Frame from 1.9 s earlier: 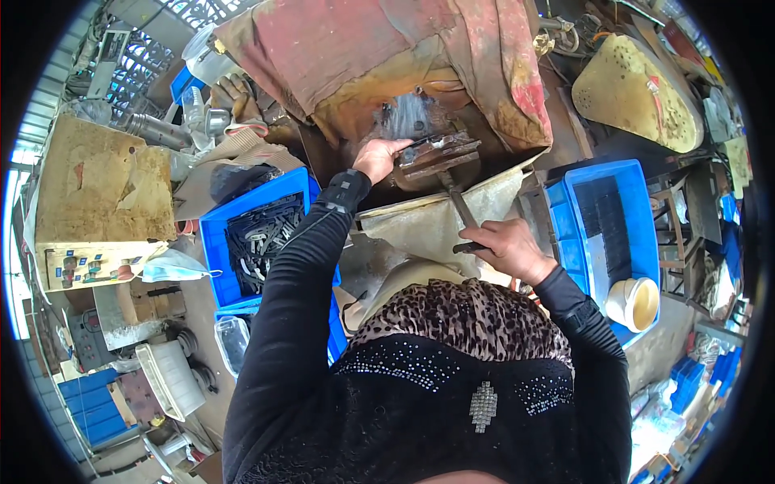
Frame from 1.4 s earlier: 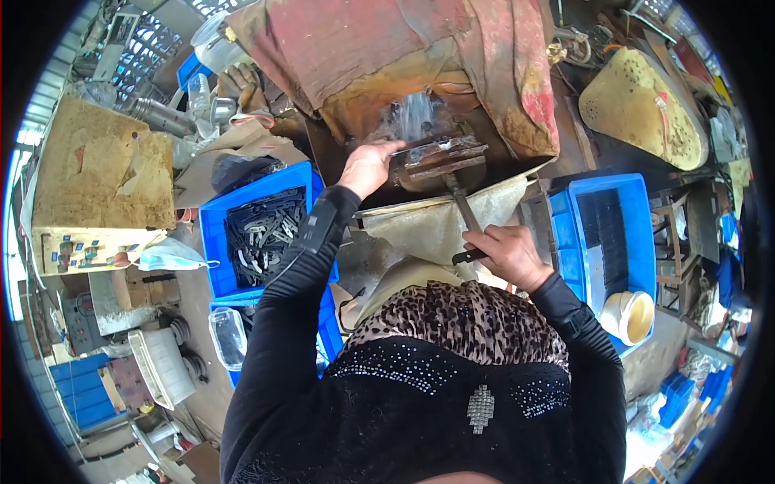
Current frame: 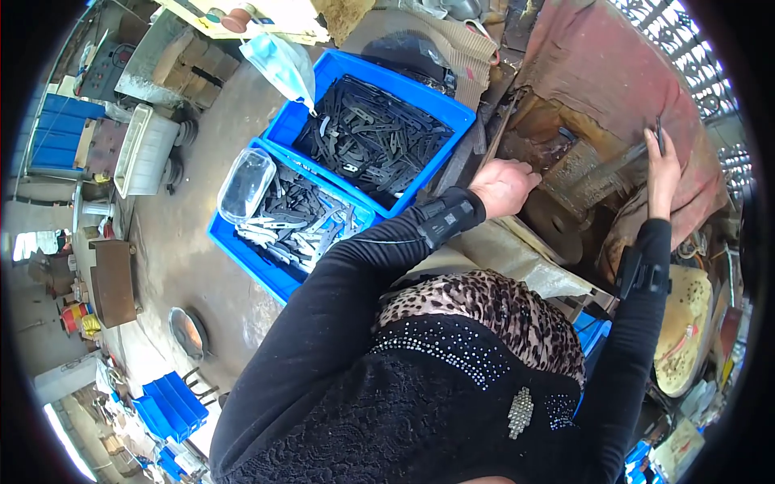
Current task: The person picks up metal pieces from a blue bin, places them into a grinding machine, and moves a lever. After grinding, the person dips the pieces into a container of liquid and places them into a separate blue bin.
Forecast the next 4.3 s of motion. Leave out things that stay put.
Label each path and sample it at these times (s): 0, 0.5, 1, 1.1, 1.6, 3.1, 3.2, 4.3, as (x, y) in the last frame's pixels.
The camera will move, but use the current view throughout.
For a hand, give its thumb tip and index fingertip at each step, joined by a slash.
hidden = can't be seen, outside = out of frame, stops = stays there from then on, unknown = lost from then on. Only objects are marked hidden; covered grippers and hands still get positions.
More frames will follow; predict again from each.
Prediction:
bunch of black metal strips: (660, 137) (609, 250) (606, 242) (605, 240) (601, 252) (606, 233) stops
flat dark metal strip: hidden hidden hidden hidden (421, 92) (527, 167) (527, 166) (532, 171)
left hand: (524, 190)/(532, 185) (388, 125)/(394, 118) (363, 134)/(365, 121) (360, 134)/(362, 122) (420, 113)/(425, 104) (512, 173)/(517, 163) (512, 173)/(516, 165) (521, 175)/(515, 169)
right hand: (650, 133)/(657, 130) (602, 246)/(607, 243) (597, 256)/(595, 246) (599, 257)/(596, 245) (598, 259)/(594, 246) (599, 241)/(596, 238) (598, 240)/(595, 239) (596, 237)/(593, 245)

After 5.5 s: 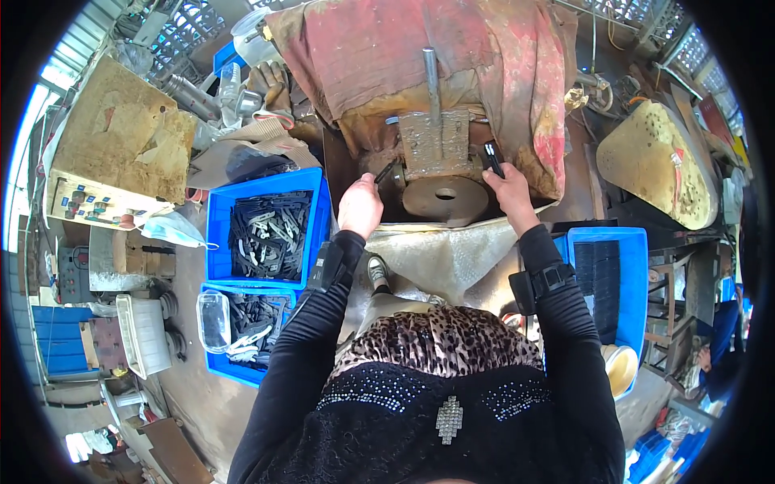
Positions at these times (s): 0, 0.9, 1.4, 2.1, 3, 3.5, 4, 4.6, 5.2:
metal lever with rusty clamp plate: (436, 121) (434, 118) (433, 117) (432, 117) (453, 212) (455, 216) (455, 216) (450, 213) (448, 213)
bunch of black metal strips: (493, 161) (427, 43) (425, 41) (423, 39) (455, 278) (512, 167) (488, 161) (474, 265) (456, 279)
flat dark metal strip: (384, 173) (382, 166) (382, 170) (381, 171) (395, 160) (401, 167) (408, 162) (415, 156) (428, 169)
left hand: (372, 187)/(372, 182) (371, 195)/(382, 181) (372, 197)/(383, 188) (373, 197)/(382, 189) (389, 179)/(395, 172) (404, 184)/(396, 187) (454, 190)/(451, 181) (390, 170)/(405, 158) (399, 180)/(422, 170)
right hand: (485, 172)/(489, 174) (418, 51)/(430, 48) (417, 53)/(429, 50) (417, 50)/(426, 48) (461, 282)/(461, 268) (497, 187)/(493, 184) (480, 155)/(473, 150) (463, 281)/(459, 262) (460, 288)/(455, 273)

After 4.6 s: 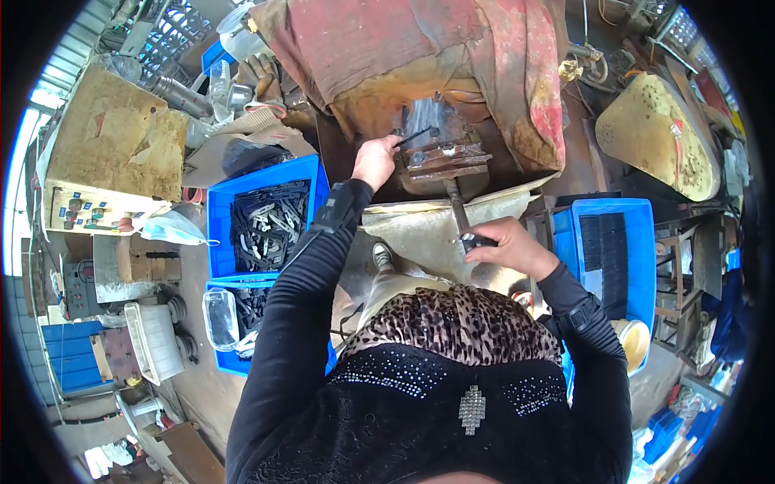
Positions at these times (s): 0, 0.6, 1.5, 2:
metal lever with rusty clamp plate: (452, 188) (450, 187) (442, 107) (456, 95)
bunch of black metal strips: (480, 241) (462, 256) (459, 20) (469, 1)
flat dark metal strip: (413, 136) (427, 148) hidden hidden
left hand: (388, 151)/(402, 138) (398, 161)/(421, 149) (244, 262)/(242, 253) (287, 306)/(287, 301)
right hand: (469, 258)/(464, 239) (467, 265)/(461, 250) (449, 35)/(445, 28) (480, 23)/(451, 8)

